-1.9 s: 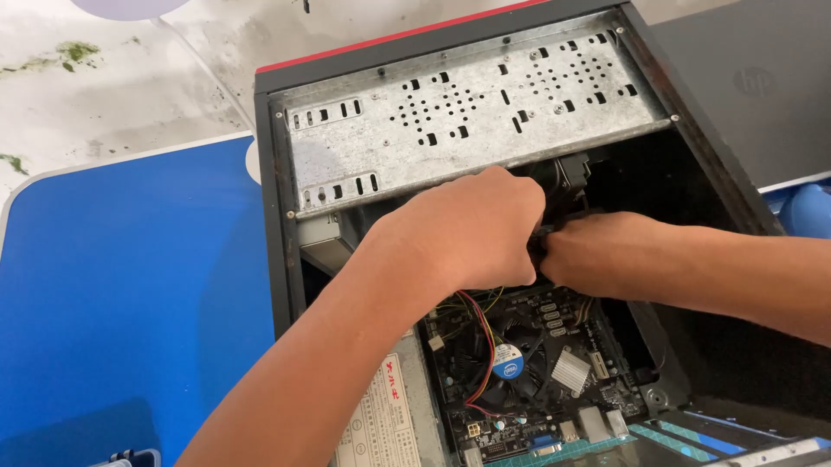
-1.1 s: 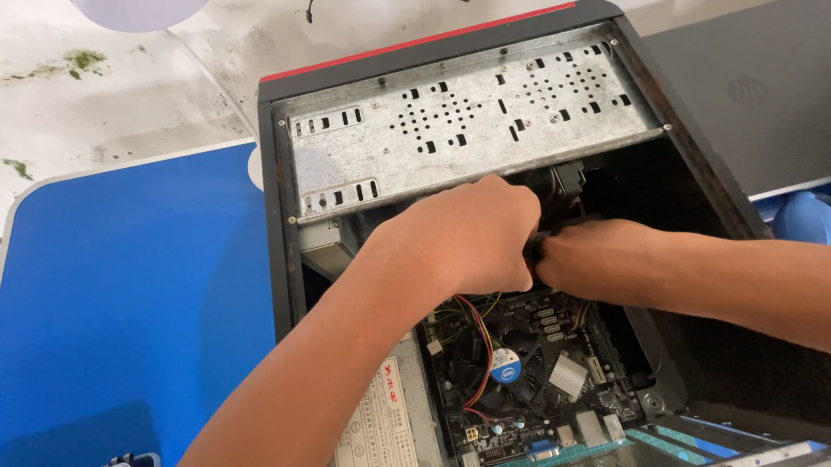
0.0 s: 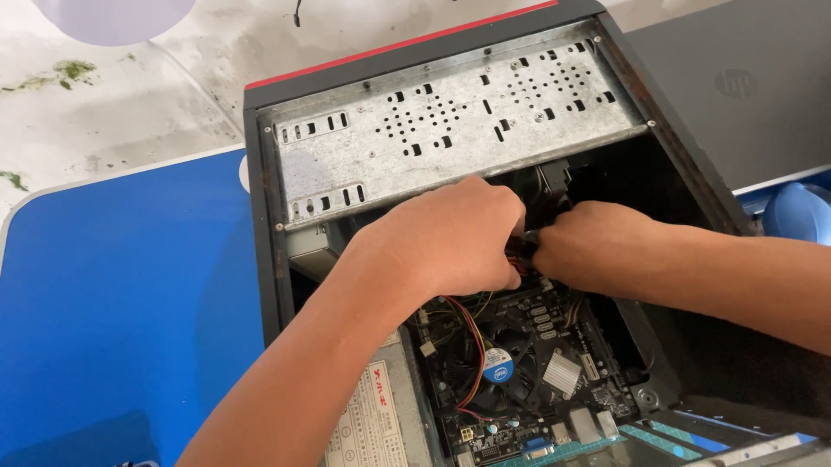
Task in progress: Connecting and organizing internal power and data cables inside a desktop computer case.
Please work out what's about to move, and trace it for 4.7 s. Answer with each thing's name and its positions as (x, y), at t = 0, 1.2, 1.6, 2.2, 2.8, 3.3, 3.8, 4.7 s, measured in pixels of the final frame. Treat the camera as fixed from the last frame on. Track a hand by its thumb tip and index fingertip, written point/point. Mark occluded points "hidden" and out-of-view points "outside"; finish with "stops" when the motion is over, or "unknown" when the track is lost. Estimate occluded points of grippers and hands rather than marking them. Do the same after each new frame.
bundle of red, yellow and black power wires: (457, 306) (457, 307) (459, 309) (404, 249) stops
black cable with connector: (525, 244) (534, 243) (551, 243) (570, 244) (568, 229) (584, 270) (571, 282) (565, 275)
left hand: (512, 273)/(487, 265) (500, 278)/(473, 264) (504, 282)/(474, 267) (540, 263)/(525, 261) (536, 276)/(543, 296) (539, 248)/(538, 276) (534, 246)/(530, 277) (532, 279)/(523, 288)
right hand: (564, 247)/(586, 270) (594, 275)/(583, 270) (602, 248)/(608, 255) (593, 250)/(614, 252) (607, 258)/(609, 261) (596, 241)/(602, 251) (573, 265)/(598, 265) (567, 279)/(590, 269)

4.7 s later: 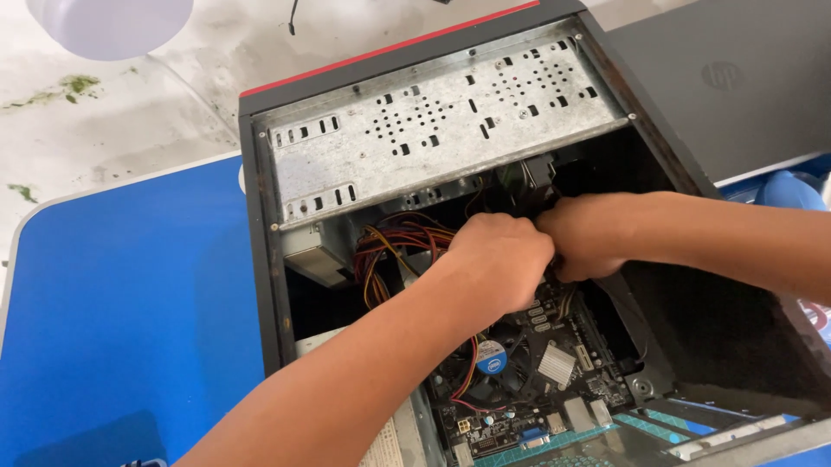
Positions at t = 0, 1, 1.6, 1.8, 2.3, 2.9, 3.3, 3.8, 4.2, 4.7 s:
black cable with connector: (553, 265) (546, 261) (548, 275) (549, 266) (554, 243) (549, 250) (547, 254) (556, 256) (563, 257) (549, 259)
left hand: (520, 270)/(512, 279) (514, 271)/(509, 279) (532, 269)/(519, 270) (576, 281)/(532, 263) (529, 252)/(516, 267) (523, 256)/(518, 272) (519, 254)/(516, 273) (560, 263)/(531, 271) (539, 257)/(529, 267) (524, 257)/(518, 270)
right hand: (557, 269)/(579, 259) (552, 268)/(567, 260) (556, 265)/(578, 276) (562, 263)/(581, 277) (564, 242)/(592, 251) (552, 262)/(574, 259) (573, 265)/(578, 259) (560, 263)/(579, 275) (555, 261)/(570, 267) (552, 261)/(573, 264)

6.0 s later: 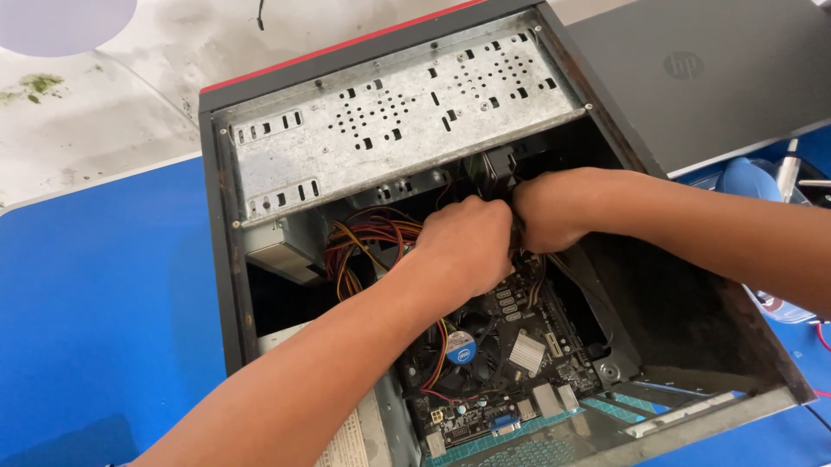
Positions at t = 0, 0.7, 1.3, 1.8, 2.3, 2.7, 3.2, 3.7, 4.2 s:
left hand: (493, 235)/(485, 255) (487, 226)/(486, 251) (504, 249)/(497, 231) (496, 230)/(497, 245) (498, 224)/(500, 247) (491, 224)/(502, 255) (484, 227)/(496, 260) stops
right hand: (526, 248)/(545, 262) (522, 243)/(542, 254) (525, 246)/(546, 259) (534, 248)/(550, 258) (533, 265)/(538, 268) (545, 255)/(553, 244) (543, 267)/(553, 260) (528, 249)/(543, 243) (540, 254)/(551, 244)

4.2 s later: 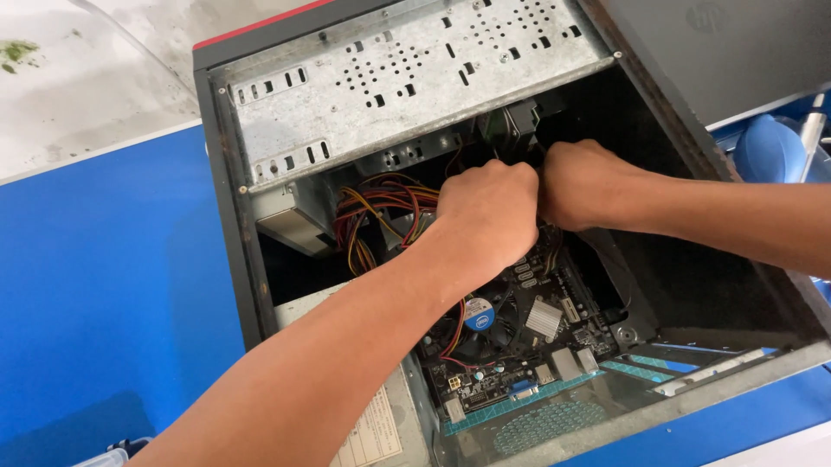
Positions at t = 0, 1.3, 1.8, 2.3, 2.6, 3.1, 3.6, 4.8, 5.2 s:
right hand: (555, 216)/(565, 207) (553, 204)/(564, 213) (549, 211)/(561, 216) (540, 205)/(551, 215) (541, 207)/(552, 212) (548, 214)/(557, 214) (548, 218)/(555, 213) (560, 218)/(566, 206) (580, 214)/(577, 208)

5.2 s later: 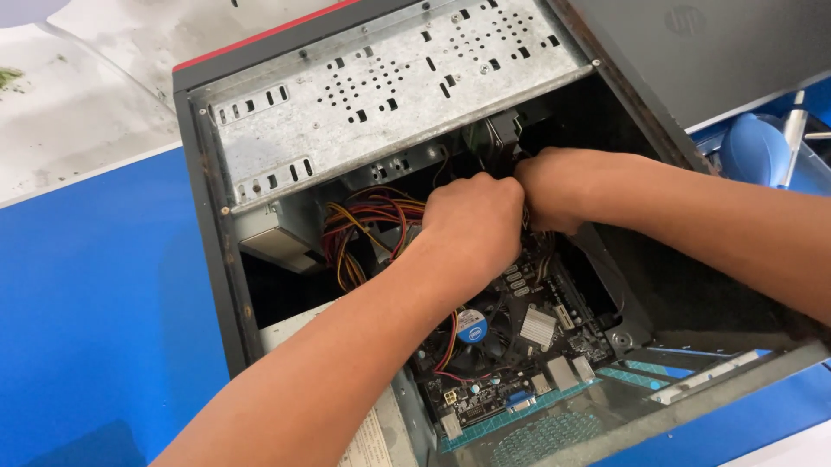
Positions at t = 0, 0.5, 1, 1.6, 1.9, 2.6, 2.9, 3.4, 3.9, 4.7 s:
black cable with connector: (526, 214) (527, 215) (526, 221) (525, 218) (524, 217) (530, 192) (525, 186) stops
left hand: (491, 211)/(489, 232) (490, 211)/(490, 233) (492, 206)/(492, 232) (491, 209)/(490, 234) (492, 208)/(492, 232) (505, 216)/(496, 226) (514, 211)/(501, 236) (522, 232)/(516, 254) (512, 217)/(499, 242) (518, 244)/(511, 247)
right hand: (570, 219)/(567, 213) (568, 221)/(568, 214) (566, 222)/(568, 216) (566, 217)/(563, 207) (543, 229)/(558, 217) (546, 199)/(557, 206) (554, 193)/(561, 198) (563, 209)/(582, 220) (558, 214)/(573, 220) (556, 190)/(554, 198)

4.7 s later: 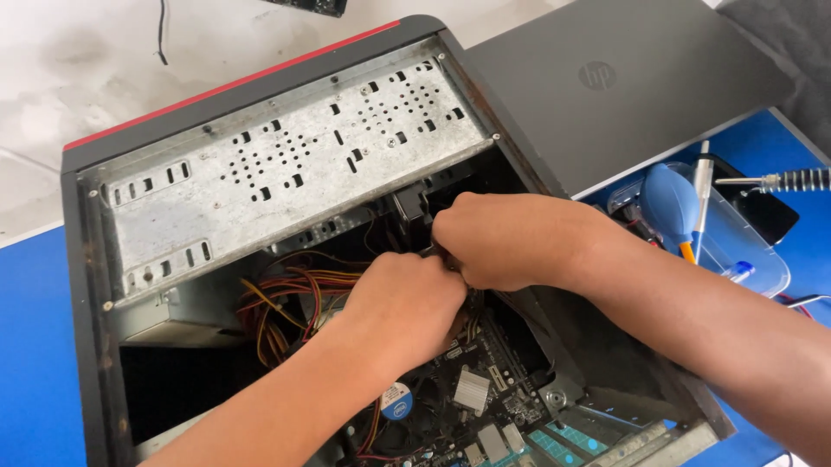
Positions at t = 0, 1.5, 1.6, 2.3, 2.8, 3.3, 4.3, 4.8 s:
left hand: (436, 310)/(432, 311) (441, 281)/(438, 305) (446, 283)/(442, 304) (446, 279)/(447, 303) (451, 282)/(457, 303) (450, 283)/(455, 305) (461, 283)/(456, 304) (446, 277)/(442, 303)
right hand: (470, 253)/(469, 261) (467, 232)/(467, 252) (468, 232)/(465, 251) (469, 232)/(472, 253) (472, 238)/(476, 259) (474, 238)/(474, 259) (476, 234)/(473, 252) (473, 231)/(467, 247)

